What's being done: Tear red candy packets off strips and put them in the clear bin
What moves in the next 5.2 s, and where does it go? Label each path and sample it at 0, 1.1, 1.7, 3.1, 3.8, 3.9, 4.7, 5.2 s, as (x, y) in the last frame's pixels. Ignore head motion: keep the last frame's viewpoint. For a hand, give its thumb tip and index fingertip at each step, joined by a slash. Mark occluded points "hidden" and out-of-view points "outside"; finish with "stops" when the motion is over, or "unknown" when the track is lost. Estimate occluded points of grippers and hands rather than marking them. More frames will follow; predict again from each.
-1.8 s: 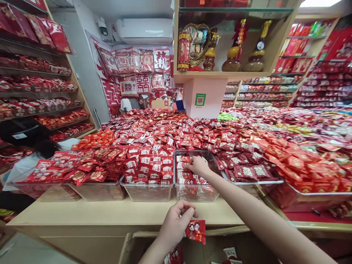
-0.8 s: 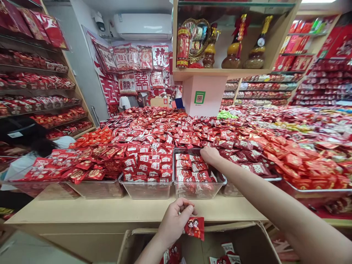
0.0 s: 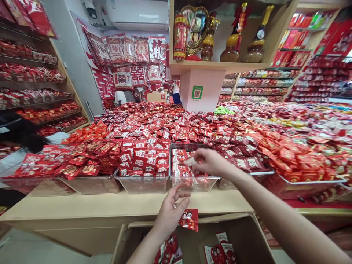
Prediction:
red candy packet with cartoon couple: (189, 219) (185, 213) (187, 215) (191, 220) (192, 221) (191, 221) (188, 218) (187, 217)
red and white candy packet: (190, 162) (179, 189) (181, 191) (193, 158) (193, 160) (193, 161) (187, 193) (187, 194)
left hand: (187, 198)/(185, 185) (178, 188)/(179, 180) (182, 190)/(184, 184) (190, 199)/(190, 202) (190, 199)/(191, 203) (190, 199)/(191, 203) (187, 195)/(189, 189) (187, 194)/(190, 192)
right hand: (193, 165)/(194, 163) (184, 174)/(186, 178) (186, 194)/(185, 188) (201, 156)/(197, 155) (200, 159)/(196, 159) (201, 158)/(196, 159) (192, 196)/(191, 190) (190, 199)/(191, 195)

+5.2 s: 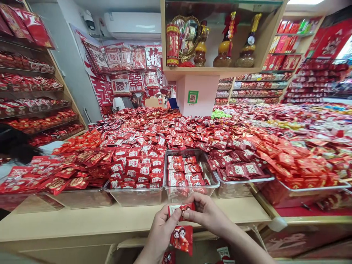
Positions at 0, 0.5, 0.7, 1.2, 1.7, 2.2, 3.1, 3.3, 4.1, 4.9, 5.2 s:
red candy packet with cartoon couple: (182, 238) (184, 242) (185, 242) (185, 246) (186, 246) (184, 243) (183, 241) (184, 242) (185, 244) (185, 246) (185, 248)
red and white candy packet: (181, 210) (180, 172) (179, 174) (178, 178) (179, 177) hidden hidden hidden hidden hidden hidden
left hand: (181, 210)/(186, 207) (182, 212)/(183, 209) (183, 214)/(184, 210) (184, 216)/(187, 215) (185, 218)/(188, 216) (181, 212)/(178, 199) (180, 210)/(181, 207) (182, 212)/(183, 211) (184, 214)/(186, 215) stops
right hand: (185, 217)/(187, 211) (183, 169)/(183, 165) (181, 172)/(181, 167) (181, 170)/(185, 170) (183, 176)/(187, 176) (191, 176)/(194, 180) (195, 152)/(196, 151) unknown

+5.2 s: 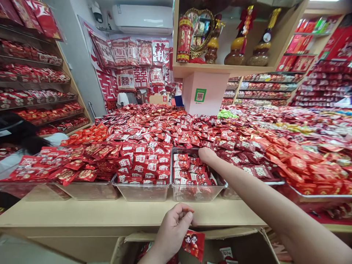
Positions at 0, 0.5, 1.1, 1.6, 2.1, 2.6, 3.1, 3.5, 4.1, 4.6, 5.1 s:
red candy packet with cartoon couple: (194, 243) (194, 242) (192, 217) (191, 214) (192, 216) (192, 216) (192, 215) (191, 214) (194, 210) (194, 209) (195, 218)
left hand: (191, 212)/(194, 213) (191, 212)/(193, 211) (193, 213)/(189, 205) (193, 212)/(188, 208) (194, 212)/(189, 208) (196, 213)/(189, 209) (195, 212)/(190, 209) (194, 211)/(188, 207) (195, 211)/(188, 200) (193, 209)/(187, 199) (192, 207)/(189, 201)
right hand: (202, 155)/(200, 155) (202, 153)/(201, 154) (196, 215)/(198, 215) (194, 161)/(194, 158) (197, 157)/(195, 158) (199, 161)/(198, 159) (199, 165)/(197, 165) (199, 164)/(198, 165) (198, 212)/(199, 203) (200, 214)/(202, 204) (201, 210)/(205, 216)

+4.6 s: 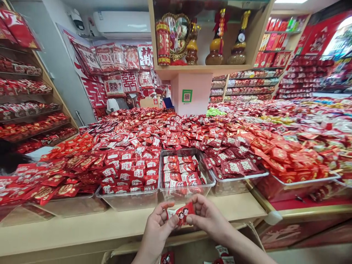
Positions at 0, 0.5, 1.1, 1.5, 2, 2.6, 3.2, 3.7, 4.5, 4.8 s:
red candy packet with cartoon couple: (181, 214) (182, 224) (182, 220) (182, 222) (185, 216) (175, 177) (175, 179) (171, 180) (170, 180) hidden
left hand: (179, 215)/(175, 205) (178, 212)/(177, 207) (178, 213)/(177, 208) (178, 215)/(177, 210) (176, 211)/(173, 203) (178, 218)/(179, 214) (181, 220)/(182, 219) stops
right hand: (186, 219)/(190, 207) (187, 215)/(193, 220) (187, 215)/(190, 220) (188, 218)/(198, 223) (191, 210)/(191, 209) (175, 175)/(176, 171) (185, 188)/(185, 187) (176, 182)/(175, 181) (185, 181)/(187, 183) outside

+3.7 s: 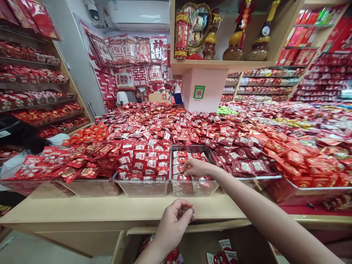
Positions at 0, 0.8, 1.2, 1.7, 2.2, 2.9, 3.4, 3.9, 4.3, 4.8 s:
left hand: (192, 210)/(193, 208) (192, 208)/(193, 208) (192, 208)/(192, 207) (192, 210)/(192, 210) (189, 207)/(193, 208) (195, 212)/(192, 197) (193, 211)/(191, 200) stops
right hand: (187, 174)/(185, 173) (197, 174)/(199, 175) outside unknown

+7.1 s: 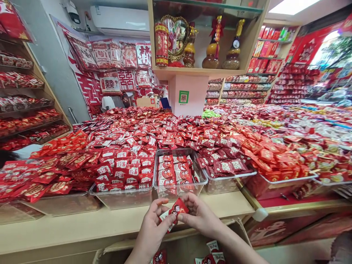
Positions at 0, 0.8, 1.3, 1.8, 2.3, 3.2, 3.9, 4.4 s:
red and white candy packet: (175, 213) (174, 212) (176, 207) (179, 170) (165, 156) stops
left hand: (174, 213)/(169, 201) (170, 208)/(167, 206) (170, 208)/(168, 207) (166, 206)/(165, 204) (169, 211)/(169, 211) (172, 214)/(172, 215) (172, 219)/(172, 228) (173, 218)/(173, 220)
right hand: (178, 216)/(180, 205) (179, 206)/(184, 206) (185, 200)/(189, 203) (186, 167)/(189, 164) (170, 154)/(169, 153) (163, 159)/(168, 155) (171, 219)/(172, 224) unknown

